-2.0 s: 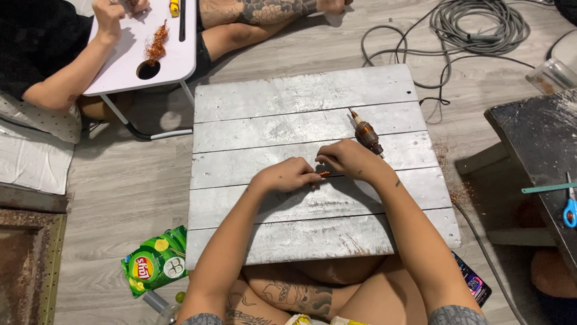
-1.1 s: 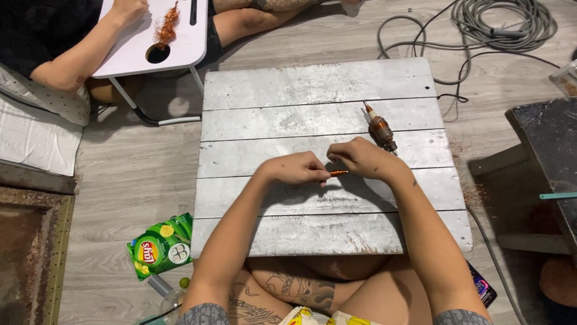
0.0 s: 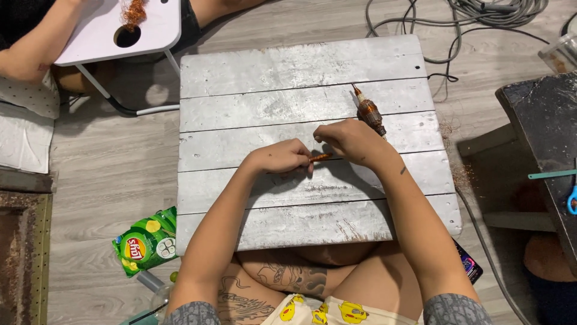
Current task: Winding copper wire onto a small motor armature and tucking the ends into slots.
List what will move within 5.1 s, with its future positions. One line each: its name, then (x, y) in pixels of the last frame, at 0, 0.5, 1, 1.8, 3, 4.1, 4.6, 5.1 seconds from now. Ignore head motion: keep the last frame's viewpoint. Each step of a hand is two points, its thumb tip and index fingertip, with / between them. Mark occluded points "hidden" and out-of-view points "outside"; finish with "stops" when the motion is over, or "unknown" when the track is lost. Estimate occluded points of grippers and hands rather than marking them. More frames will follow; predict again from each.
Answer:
thin rod wound with copper wire: (316, 159) (311, 148) (305, 125) (303, 131) (317, 154) (314, 118) (311, 113) (303, 109)
small motor armature: (369, 112) (369, 112) (369, 112) (369, 112) (369, 112) (358, 126) (359, 125) (362, 115)
left hand: (306, 165)/(306, 178) (297, 153)/(301, 166) (298, 133)/(301, 144) (295, 138)/(296, 151) (310, 158)/(314, 171) (315, 122)/(314, 141) (312, 116)/(311, 135) (307, 113)/(307, 133)
right hand: (328, 134)/(310, 130) (329, 139)/(309, 133) (324, 145)/(308, 144) (315, 144)/(315, 147) (324, 141)/(322, 139) (369, 121)/(353, 111) (365, 135)/(351, 116) (359, 128)/(352, 104)

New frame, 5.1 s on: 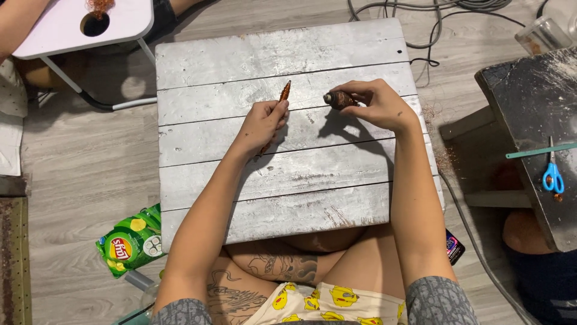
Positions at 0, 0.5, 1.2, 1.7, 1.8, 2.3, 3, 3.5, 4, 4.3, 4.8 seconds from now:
thin rod wound with copper wire: (283, 96) (279, 91) (282, 94) (260, 79) (249, 73) (236, 72) (328, 130) outside (208, 118) (220, 146) (218, 102)
small motor armature: (343, 100) (342, 102) (337, 94) (324, 112) (323, 115) (343, 76) (353, 82) (315, 130) (397, 131) (381, 102) (372, 102)
left hand: (287, 100)/(288, 121) (280, 95)/(282, 113) (284, 101)/(286, 118) (264, 87)/(270, 105) (253, 79)/(259, 98) (238, 76)/(249, 96) (325, 136)/(318, 138) outside (210, 126)/(220, 144) (225, 153)/(233, 169) (222, 110)/(232, 129)
right hand: (341, 114)/(333, 90) (343, 101)/(329, 91) (332, 104)/(330, 86) (324, 120)/(316, 101) (325, 123)/(312, 105) (338, 89)/(340, 59) (342, 90)/(349, 66) (321, 140)/(304, 121) (383, 136)/(383, 115) (370, 105)/(379, 93) (364, 110)/(380, 92)

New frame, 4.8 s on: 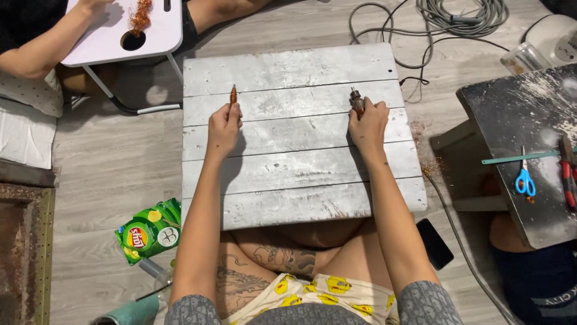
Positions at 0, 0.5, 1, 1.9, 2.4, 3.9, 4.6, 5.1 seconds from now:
thin rod wound with copper wire: (233, 98) (272, 92) (270, 97) (275, 109) (290, 146) (288, 139) (287, 137) (288, 133)
small motor armature: (358, 106) (328, 107) stops
left hand: (235, 105)/(242, 121) (272, 99)/(272, 114) (269, 102)/(266, 117) (271, 114)/(271, 129) (285, 149)/(282, 162) (281, 143)/(283, 153) (280, 139)/(284, 148) (283, 137)/(281, 149)
right hand: (352, 113)/(366, 99) (308, 143)/(290, 112) (280, 103)/(275, 113) (285, 122)/(284, 127) (290, 124)/(287, 128) (291, 126)/(286, 130) (295, 129)/(286, 129) (298, 123)/(284, 123)

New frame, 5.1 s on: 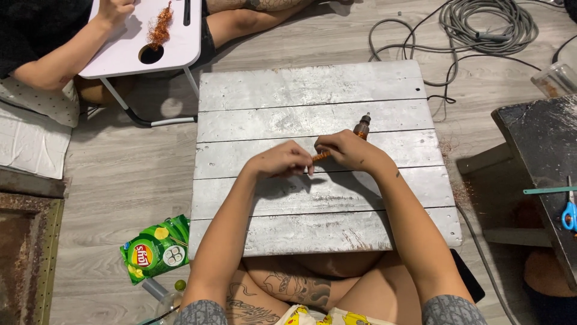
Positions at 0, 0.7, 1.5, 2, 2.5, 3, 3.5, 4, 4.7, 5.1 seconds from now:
thin rod wound with copper wire: (317, 157) (308, 133) (311, 153) (308, 136) (312, 134) (315, 140) (318, 141) (313, 137) (300, 131) (309, 135)
small motor armature: (361, 132) (361, 132) (361, 132) (361, 132) (351, 132) (359, 117) (358, 115) (349, 119) (379, 107) (376, 110)
left hand: (312, 162)/(308, 174) (306, 141)/(307, 152) (309, 158)/(305, 168) (314, 137)/(306, 153) (318, 137)/(305, 152) (321, 142)/(308, 152) (323, 145)/(311, 151) (321, 140)/(311, 149) (309, 133)/(301, 144) (312, 138)/(300, 146)
right hand: (328, 147)/(312, 146) (325, 153)/(318, 151) (321, 152)/(320, 155) (326, 147)/(320, 141) (351, 145)/(346, 123) (355, 132)/(353, 103) (358, 129)/(354, 103) (351, 124)/(354, 105) (377, 115)/(379, 96) (318, 146)/(316, 140)

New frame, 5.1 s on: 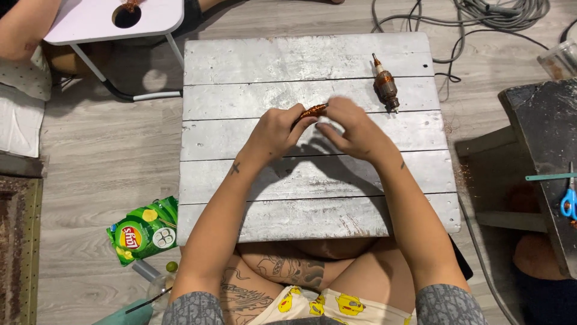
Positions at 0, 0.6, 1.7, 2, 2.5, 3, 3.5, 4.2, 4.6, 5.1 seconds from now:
thin rod wound with copper wire: (310, 113) (316, 147) (312, 116) (317, 110) (323, 136) (307, 105) (317, 148) (318, 148) (303, 103) (306, 126)
left hand: (314, 117)/(300, 125) (320, 153)/(302, 166) (306, 124)/(307, 136) (312, 119)/(315, 132) (317, 140)/(308, 148) (301, 113)/(304, 124) (310, 153)/(307, 161) (308, 150)/(313, 158) (297, 105)/(296, 123) (301, 135)/(298, 144)
right hand: (319, 124)/(317, 118) (325, 128)/(323, 130) (322, 125)/(321, 128) (329, 124)/(322, 122) (330, 127)/(331, 126) (327, 115)/(321, 110) (319, 123)/(308, 122) (319, 117)/(316, 122) (312, 129)/(303, 131) (314, 131)/(306, 136)

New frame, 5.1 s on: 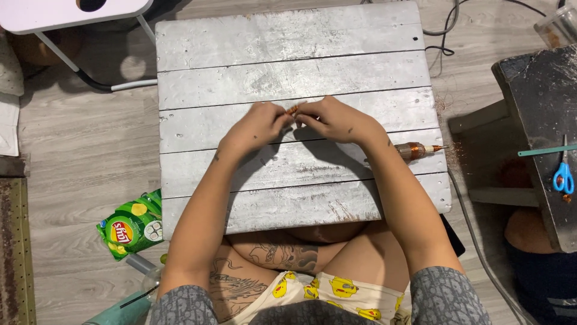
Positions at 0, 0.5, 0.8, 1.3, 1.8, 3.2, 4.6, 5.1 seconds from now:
thin rod wound with copper wire: (291, 111) (305, 145) (288, 103) (295, 121) (304, 133) (302, 129) (299, 114) (288, 104)
left hand: (287, 120)/(285, 130) (297, 151)/(294, 162) (282, 114)/(284, 126) (292, 126)/(292, 134) (298, 140)/(294, 150) (296, 136)/(293, 146) (294, 122)/(295, 135) (285, 115)/(286, 126)
right hand: (299, 116)/(291, 121) (311, 116)/(306, 125) (304, 124)/(305, 134) (305, 126)/(295, 131) (310, 122)/(299, 124) (311, 104)/(310, 111) (308, 113)/(301, 113) (305, 116)/(304, 120)

